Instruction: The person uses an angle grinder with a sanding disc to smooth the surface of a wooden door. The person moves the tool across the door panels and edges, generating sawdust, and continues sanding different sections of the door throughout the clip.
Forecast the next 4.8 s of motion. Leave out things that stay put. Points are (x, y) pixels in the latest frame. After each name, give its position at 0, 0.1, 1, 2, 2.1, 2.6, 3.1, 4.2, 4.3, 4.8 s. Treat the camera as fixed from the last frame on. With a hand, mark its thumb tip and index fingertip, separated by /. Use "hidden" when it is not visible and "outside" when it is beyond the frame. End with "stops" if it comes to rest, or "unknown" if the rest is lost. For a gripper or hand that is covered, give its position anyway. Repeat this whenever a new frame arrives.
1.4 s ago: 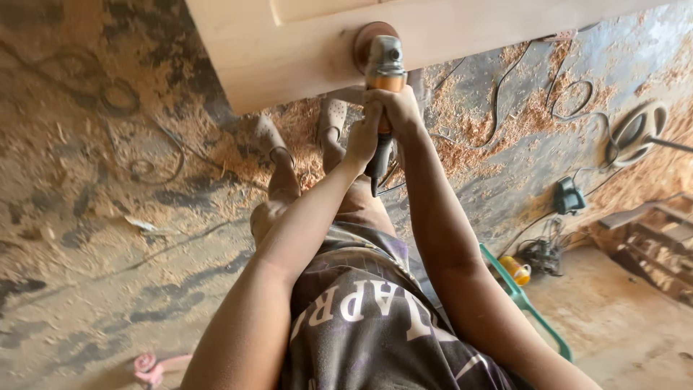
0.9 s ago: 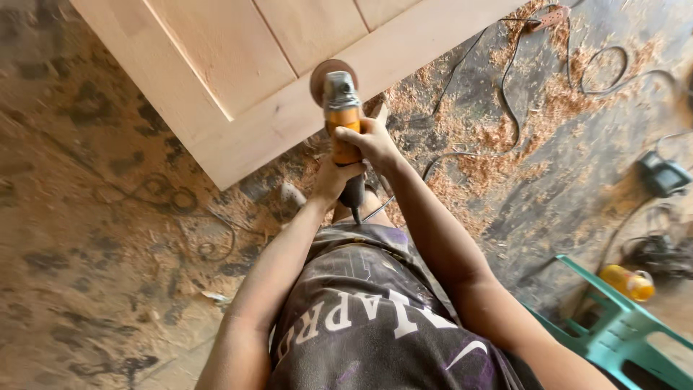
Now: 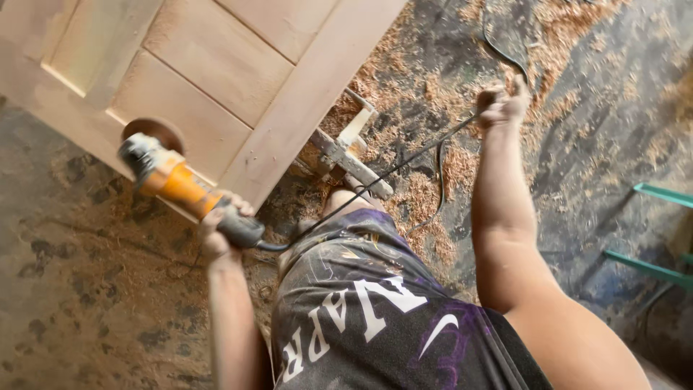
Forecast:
orange angle grinder with sanding disc: (179, 184) (162, 199) (111, 296) (153, 220) (165, 234) (190, 236) (121, 157) (200, 221) (191, 212) (134, 169)
black power cord: (417, 155) (435, 160) (386, 325) (242, 266) stops
left hand: (223, 214)/(225, 198) (201, 224)/(205, 208) (132, 323)/(142, 306) (149, 261)/(154, 247) (160, 267)/(167, 256) (177, 241)/(193, 251) (116, 166)/(131, 190) (194, 225)/(201, 245) (185, 218)/(190, 239) (121, 173)/(138, 199)
right hand: (522, 78)/(501, 83) (566, 94)/(549, 100) (464, 389)/(453, 380) (132, 231)/(146, 224) (146, 229)/(158, 223) (165, 236)/(174, 233) (74, 145)/(96, 149) (168, 210)/(176, 211) (157, 202)/(163, 204) (98, 157)/(116, 162)

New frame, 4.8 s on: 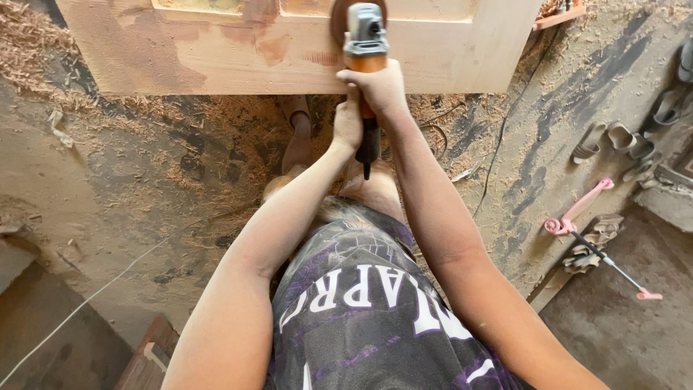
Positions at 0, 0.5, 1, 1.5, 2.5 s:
orange angle grinder with sanding disc: (367, 67) (334, 82) (354, 81) (390, 83) (305, 81)
left hand: (349, 87)/(372, 109) (321, 105)/(340, 101) (343, 109)/(351, 98) (370, 103)/(393, 110) (290, 106)/(310, 95)
right hand: (338, 76)/(350, 70) (316, 101)/(332, 87) (339, 99)/(355, 85) (375, 94)/(385, 79) (284, 99)/(304, 75)

